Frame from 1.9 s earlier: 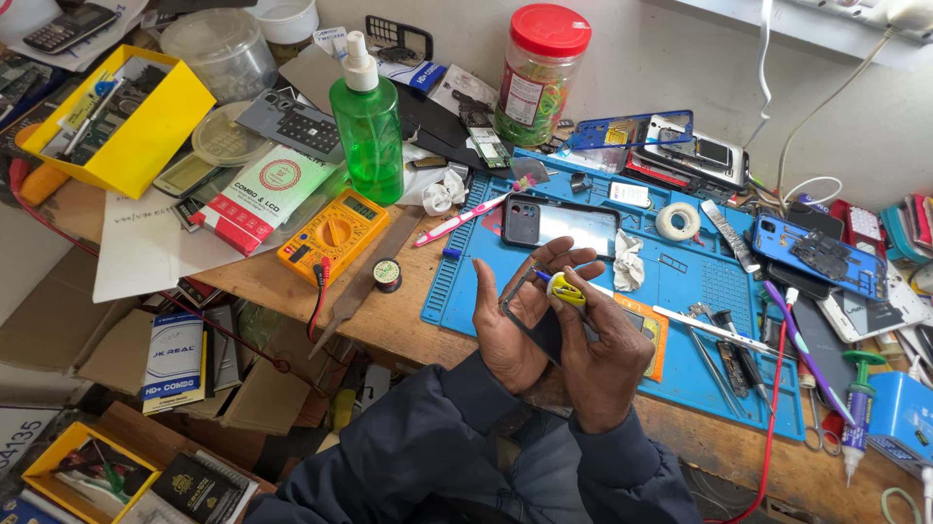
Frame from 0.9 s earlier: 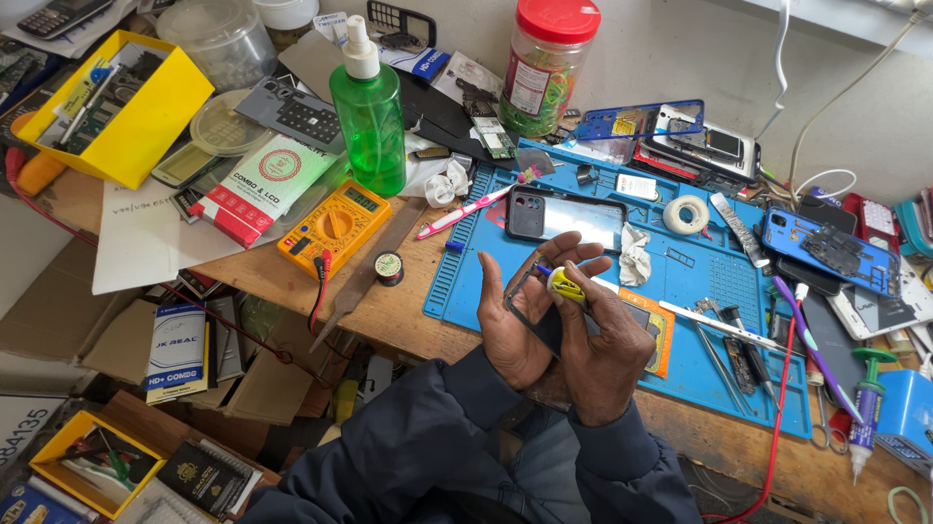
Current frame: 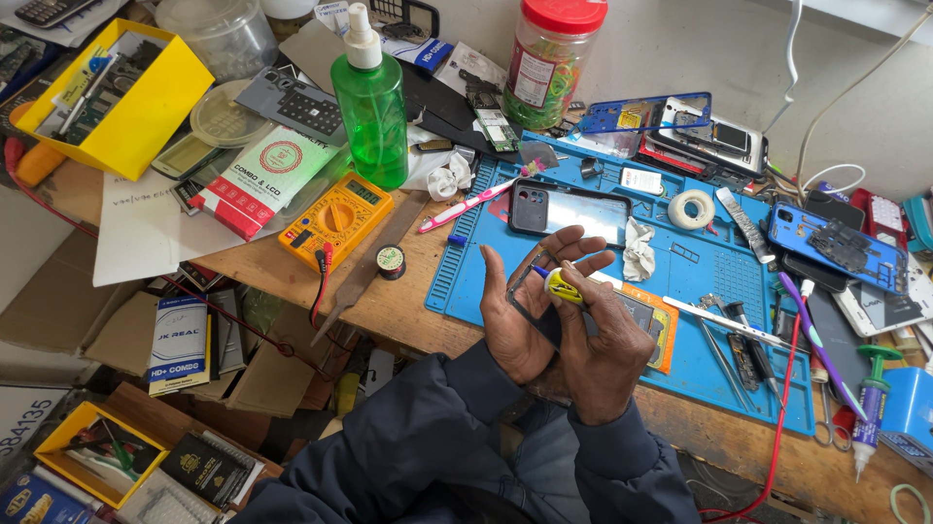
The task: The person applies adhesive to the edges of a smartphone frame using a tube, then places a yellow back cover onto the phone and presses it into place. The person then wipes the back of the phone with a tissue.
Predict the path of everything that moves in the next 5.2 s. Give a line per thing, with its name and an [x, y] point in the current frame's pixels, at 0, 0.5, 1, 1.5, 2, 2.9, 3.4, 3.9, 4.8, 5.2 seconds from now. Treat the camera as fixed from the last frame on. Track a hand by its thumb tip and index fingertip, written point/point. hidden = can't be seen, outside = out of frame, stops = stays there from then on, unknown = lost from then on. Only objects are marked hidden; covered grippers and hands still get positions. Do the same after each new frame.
dark phone back cover with cutout: [547, 317] [546, 317] [566, 281] [569, 293] [568, 296] [568, 302] stops
yellow glue tube with blue nozzle: [563, 287] [556, 293] [550, 300] [542, 310] [541, 316] [550, 332] [556, 339] [563, 347] [579, 362] [586, 367]
right hand: [557, 294]/[572, 269] [549, 300]/[565, 275] [544, 308]/[559, 285] [539, 319]/[548, 297] [538, 324]/[546, 302] [549, 341]/[555, 320] [553, 346]/[561, 325] [562, 357]/[568, 333] [577, 370]/[583, 347] [581, 376]/[590, 352]

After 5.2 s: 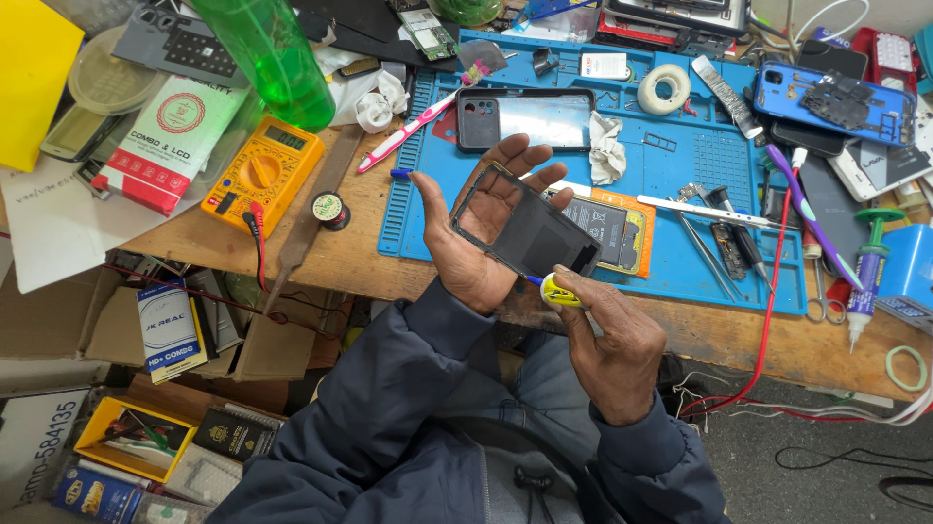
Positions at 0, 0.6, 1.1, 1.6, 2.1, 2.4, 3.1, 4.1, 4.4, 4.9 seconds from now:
yellow glue tube with blue nozzle: [560, 291] [572, 298] [580, 303] [590, 311] [590, 313] [592, 310] [602, 303] [578, 182] [562, 188] [553, 192]
left hand: [407, 175]/[520, 144] [404, 174]/[517, 148] [404, 176]/[513, 141] [405, 173]/[513, 145] [402, 176]/[509, 139] [401, 175]/[508, 139] [399, 178]/[506, 142] [388, 179]/[518, 134] stops
right hand: [556, 301]/[561, 275] [568, 308]/[573, 280] [577, 314]/[584, 286] [586, 320]/[595, 294] [590, 323]/[597, 298] [594, 319]/[600, 295] [600, 313]/[608, 286] [564, 200]/[575, 168] [551, 200]/[563, 169] [542, 204]/[554, 171]

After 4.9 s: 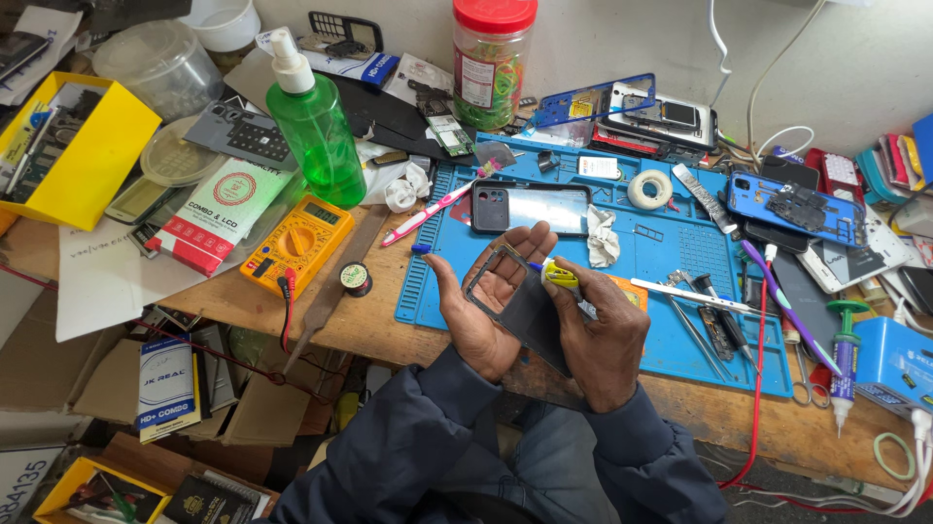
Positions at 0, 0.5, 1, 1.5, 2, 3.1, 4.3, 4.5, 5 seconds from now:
yellow glue tube with blue nozzle: [560, 275] [554, 273] [555, 275] [556, 275] [563, 286] [578, 300] [600, 316] [604, 320] [612, 324]
right hand: [550, 284]/[561, 257] [545, 282]/[558, 255] [549, 285]/[557, 261] [550, 284]/[560, 262] [556, 296]/[567, 270] [572, 308]/[583, 283] [591, 325]/[603, 300] [596, 328]/[607, 303] [604, 335]/[615, 307]

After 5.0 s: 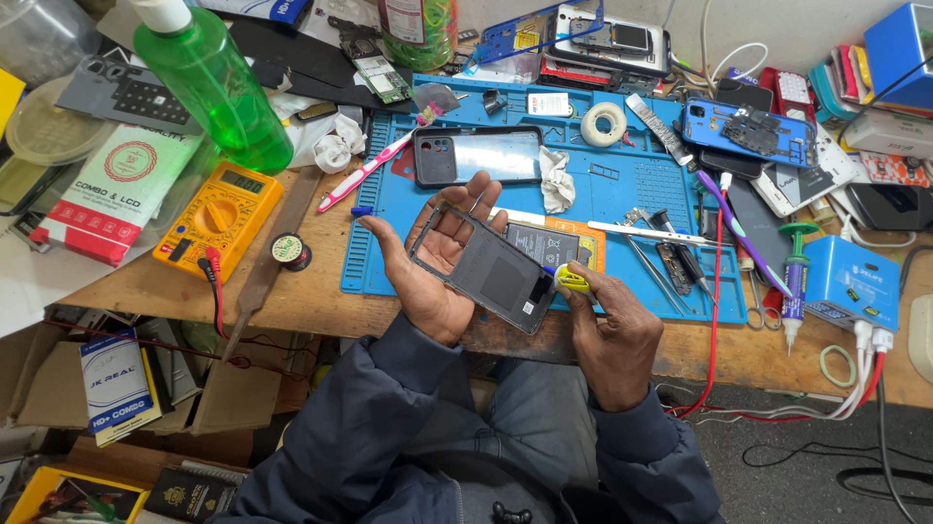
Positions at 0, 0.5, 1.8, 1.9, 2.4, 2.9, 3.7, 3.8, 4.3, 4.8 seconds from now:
yellow glue tube with blue nozzle: [571, 278] [576, 284] [576, 303] [574, 305] [572, 316] [568, 326] [534, 260] [522, 259] [525, 226] [490, 215]
right hand: [564, 290]/[573, 260] [572, 295]/[582, 266] [579, 314]/[581, 291] [577, 315]/[578, 292] [576, 327]/[576, 303] [567, 333]/[572, 312] [523, 274]/[531, 239] [512, 276]/[518, 240] [514, 237]/[524, 205] [482, 227]/[488, 196]

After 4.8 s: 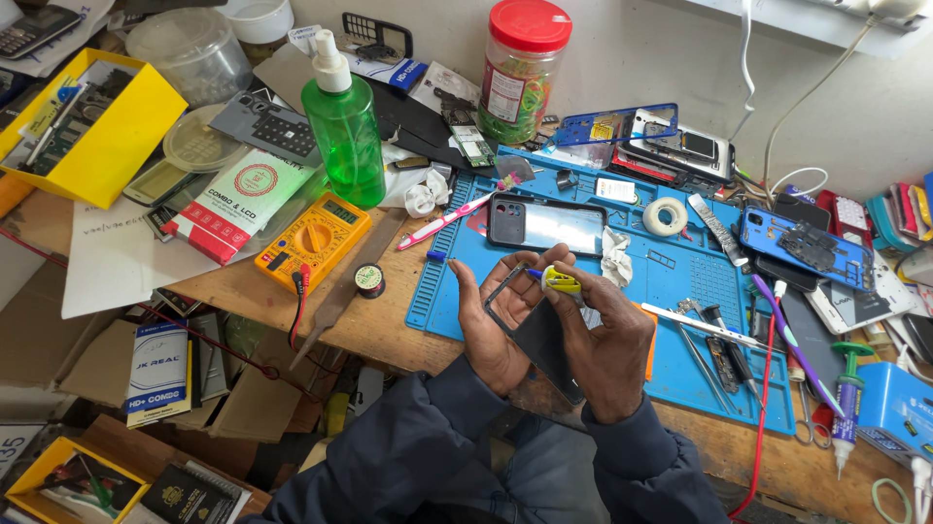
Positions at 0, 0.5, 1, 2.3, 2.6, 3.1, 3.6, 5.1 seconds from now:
yellow glue tube with blue nozzle: [561, 281] [554, 281] [560, 278] [563, 281] [565, 285] [567, 290] [570, 297] [553, 341]
right hand: [551, 291]/[563, 264] [544, 294]/[554, 266] [549, 288]/[562, 264] [551, 289]/[564, 263] [555, 292]/[565, 269] [558, 297]/[568, 273] [561, 305]/[571, 279] [546, 351]/[553, 322]

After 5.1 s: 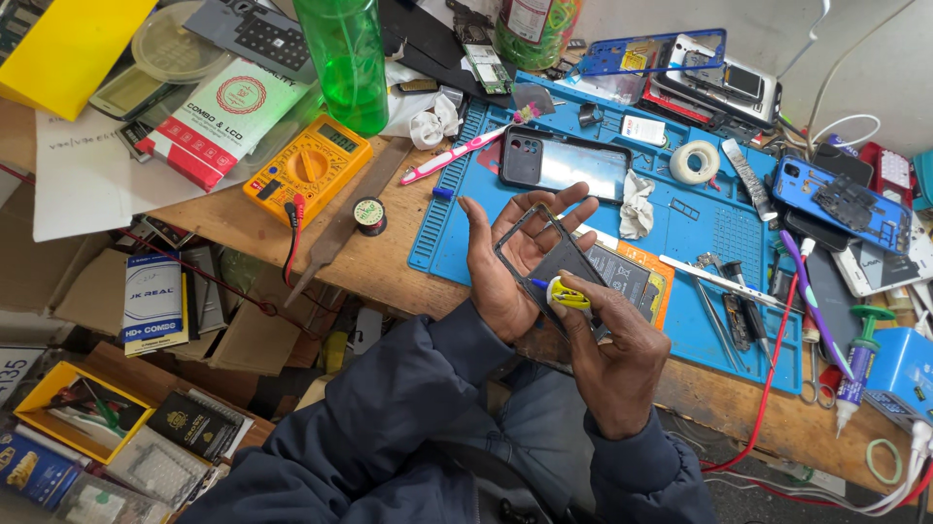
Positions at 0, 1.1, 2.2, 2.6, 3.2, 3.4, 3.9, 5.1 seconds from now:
yellow glue tube with blue nozzle: [569, 295] [576, 285] [587, 272] [592, 268] [604, 267] [562, 276] [539, 267] [543, 279]
right hand: [561, 306]/[570, 275] [566, 292]/[580, 266] [574, 279]/[591, 254] [579, 274]/[596, 249] [586, 273]/[605, 246] [551, 288]/[566, 256] [530, 280]/[542, 250] [534, 291]/[546, 262]

